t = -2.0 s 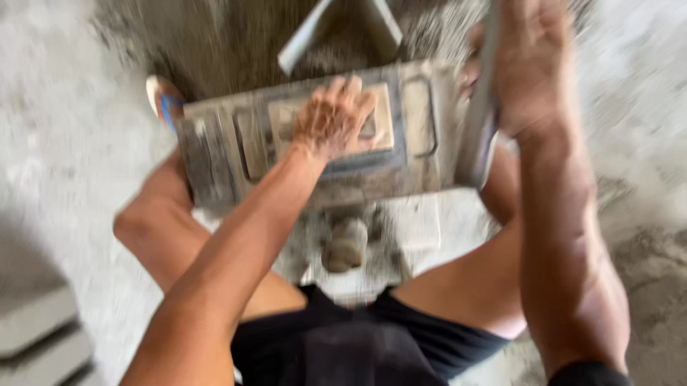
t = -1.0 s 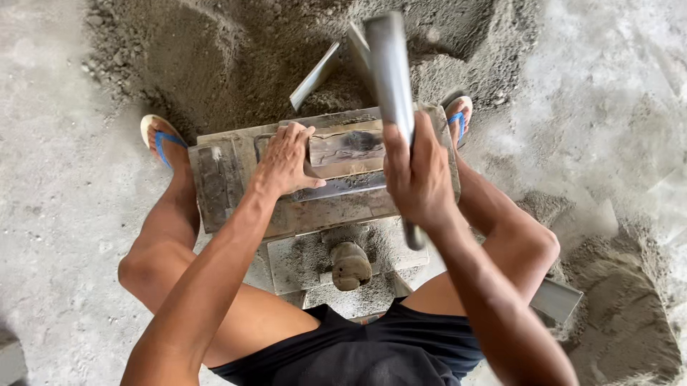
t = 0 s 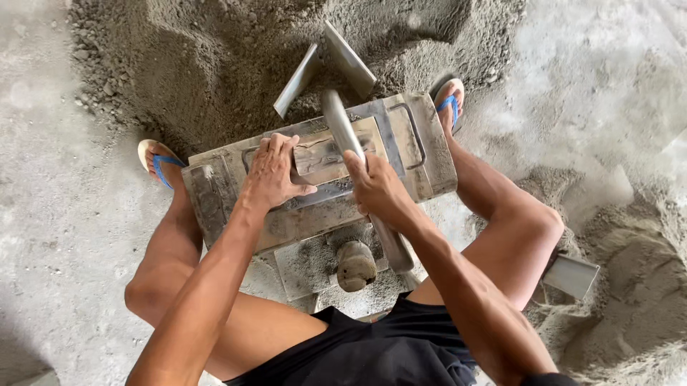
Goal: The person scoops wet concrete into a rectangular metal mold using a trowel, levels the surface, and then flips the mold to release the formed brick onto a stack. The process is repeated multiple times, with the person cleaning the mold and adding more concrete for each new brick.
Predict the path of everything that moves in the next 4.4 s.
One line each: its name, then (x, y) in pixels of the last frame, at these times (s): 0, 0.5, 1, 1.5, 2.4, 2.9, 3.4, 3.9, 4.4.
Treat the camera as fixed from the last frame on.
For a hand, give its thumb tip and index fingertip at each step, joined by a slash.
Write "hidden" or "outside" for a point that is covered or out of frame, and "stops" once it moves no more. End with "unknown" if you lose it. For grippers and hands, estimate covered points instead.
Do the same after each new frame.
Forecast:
steel pipe: (365, 180) (365, 183) (352, 186) (351, 162) (364, 168) stops
light wooden tamper block: (325, 157) (325, 157) (329, 150) (325, 155) (337, 151) (164, 193) (191, 346) (195, 354) (195, 354)
left hand: (316, 195)/(297, 144) (318, 198)/(297, 144) (312, 199)/(297, 144) (314, 196)/(295, 145) (357, 172)/(347, 141) (200, 214)/(163, 182) (206, 333)/(180, 337) (103, 292)/(82, 287) (245, 255)/(243, 219)
right hand: (349, 158)/(352, 180) (353, 160)/(357, 182) (338, 170)/(342, 195) (336, 166)/(344, 185) (390, 156)/(379, 132) (202, 221)/(172, 178) (206, 342)/(186, 324) (143, 319)/(108, 308) (258, 209)/(259, 175)

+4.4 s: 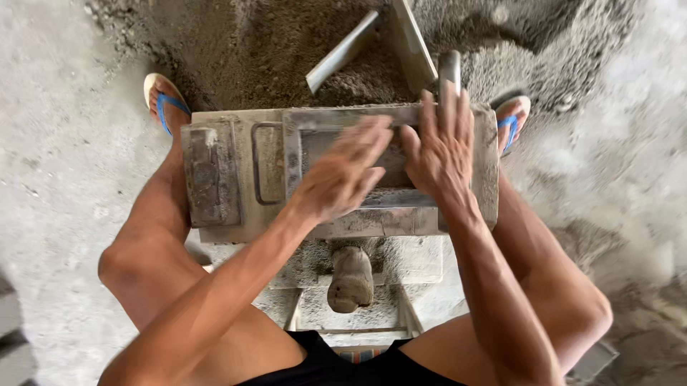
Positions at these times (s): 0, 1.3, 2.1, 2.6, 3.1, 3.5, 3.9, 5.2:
flat metal scoop trowel: (594, 360) (486, 331) (584, 381) (588, 255) (535, 182) (399, 156) (476, 174) (445, 158)
left hand: (380, 179)/(389, 140) outside outside (456, 136)/(460, 107) (408, 141)/(413, 108) (338, 124)/(350, 89) (409, 144)/(410, 109) (374, 149)/(384, 112)
right hand: (402, 138)/(424, 101) (492, 339)/(482, 352) outside (602, 288)/(618, 283) (523, 211)/(531, 206) (385, 173)/(430, 140) (492, 184)/(547, 160) (447, 192)/(482, 189)

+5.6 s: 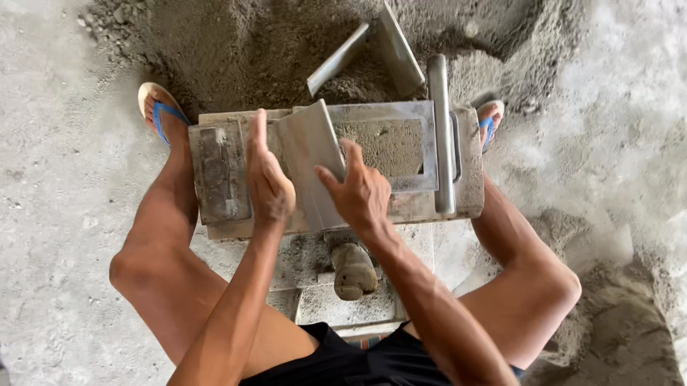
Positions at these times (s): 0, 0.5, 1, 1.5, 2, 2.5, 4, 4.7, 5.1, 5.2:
dark press plate with handle: (220, 172) (220, 172) (220, 172) (220, 172) (220, 172) (220, 172) (220, 172) (214, 174) (277, 151) (341, 147)
flat metal scoop trowel: (313, 166) (432, 162) (414, 115) (436, 153) (424, 164) (450, 156) (572, 339) stops
left hand: (264, 161)/(263, 120) (331, 151)/(333, 119) (329, 149)/(333, 116) (320, 153)/(322, 117) (325, 151)/(326, 119) (330, 152)/(332, 119) (523, 187)/(522, 175) (227, 164)/(197, 173) (301, 160)/(269, 136) (358, 167)/(335, 135)
right hand: (321, 176)/(346, 153) (448, 157)/(479, 137) (435, 129)/(456, 117) (424, 149)/(452, 145) (426, 170)/(456, 156) (451, 150)/(473, 151) (594, 225)/(596, 210) (398, 182)/(395, 168) (450, 170)/(444, 173) (459, 168)/(447, 174)

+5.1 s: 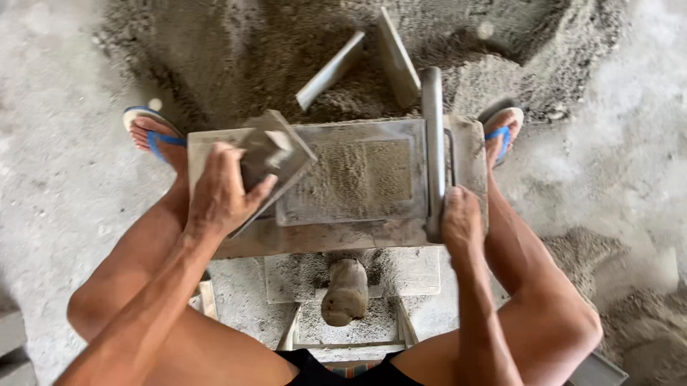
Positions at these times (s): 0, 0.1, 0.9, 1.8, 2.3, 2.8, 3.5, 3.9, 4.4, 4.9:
steel pipe: (433, 153) (433, 151) (431, 155) (359, 221) (374, 184) (372, 203) (361, 217) (369, 217) (447, 207) (464, 168)
dark press plate with handle: (255, 172) (323, 168) (355, 170) (341, 165) (343, 174) (345, 177) (344, 169) (347, 173) stops
left hand: (276, 183)/(244, 158) (334, 193)/(313, 157) (375, 197)/(361, 161) (332, 214)/(316, 150) (331, 217)/(316, 154) (333, 216)/(319, 153) (331, 216)/(317, 155) (327, 219)/(317, 156) (287, 145)/(270, 132) (253, 135)/(255, 154)
right hand: (444, 193)/(441, 193) (455, 191)/(445, 194) (450, 203)/(449, 195) (344, 201)/(344, 230) (347, 180)/(349, 202) (358, 196)/(363, 209) (347, 202)/(351, 217) (352, 198)/(354, 222) (436, 186)/(427, 208) (462, 170)/(480, 148)

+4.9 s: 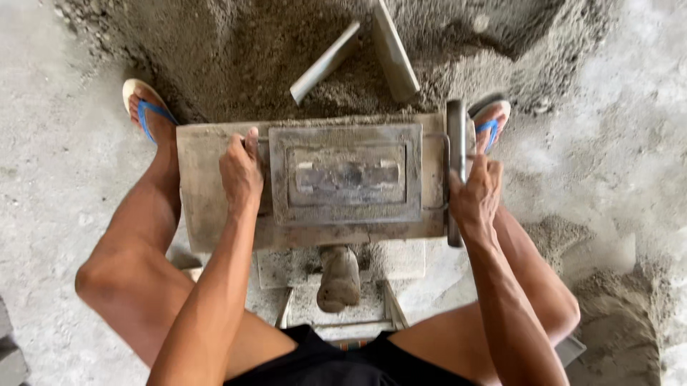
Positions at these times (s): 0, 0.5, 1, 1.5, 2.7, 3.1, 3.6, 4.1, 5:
dark press plate with handle: (346, 175) (348, 241) (336, 144) (355, 329) (366, 330) (382, 348) (250, 237) (212, 206) (202, 199)
rectangular metal mold with handles: (346, 175) (348, 240) (339, 145) (355, 316) (338, 256) stops
left hand: (249, 140)/(250, 157) (254, 211)/(257, 232) (257, 89)/(249, 107) (272, 283)/(272, 298) (370, 355)/(359, 322) (378, 361)/(381, 328) (277, 240)/(249, 226) (236, 211)/(200, 202) (269, 263)/(302, 266)
right hand: (456, 178)/(474, 157) (424, 184)/(421, 181) (432, 133)/(421, 144) (451, 291)/(439, 292) (421, 354)/(416, 332) (414, 378)/(409, 357) (273, 230)/(260, 227) (240, 193)/(229, 166) (413, 257)/(394, 270)

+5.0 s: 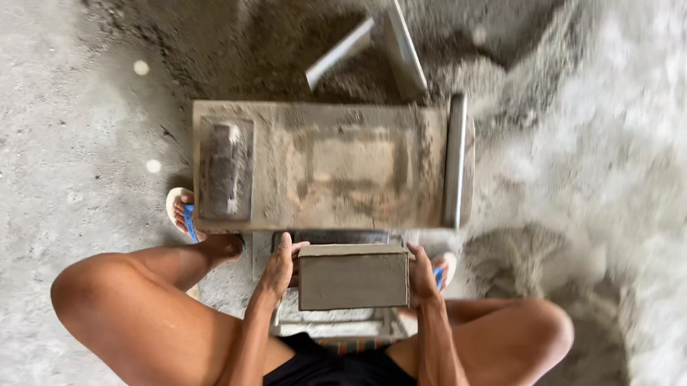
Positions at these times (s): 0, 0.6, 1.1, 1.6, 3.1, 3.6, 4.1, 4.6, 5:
fresh concrete brick: (353, 279) hidden hidden hidden outside outside outside outside hidden

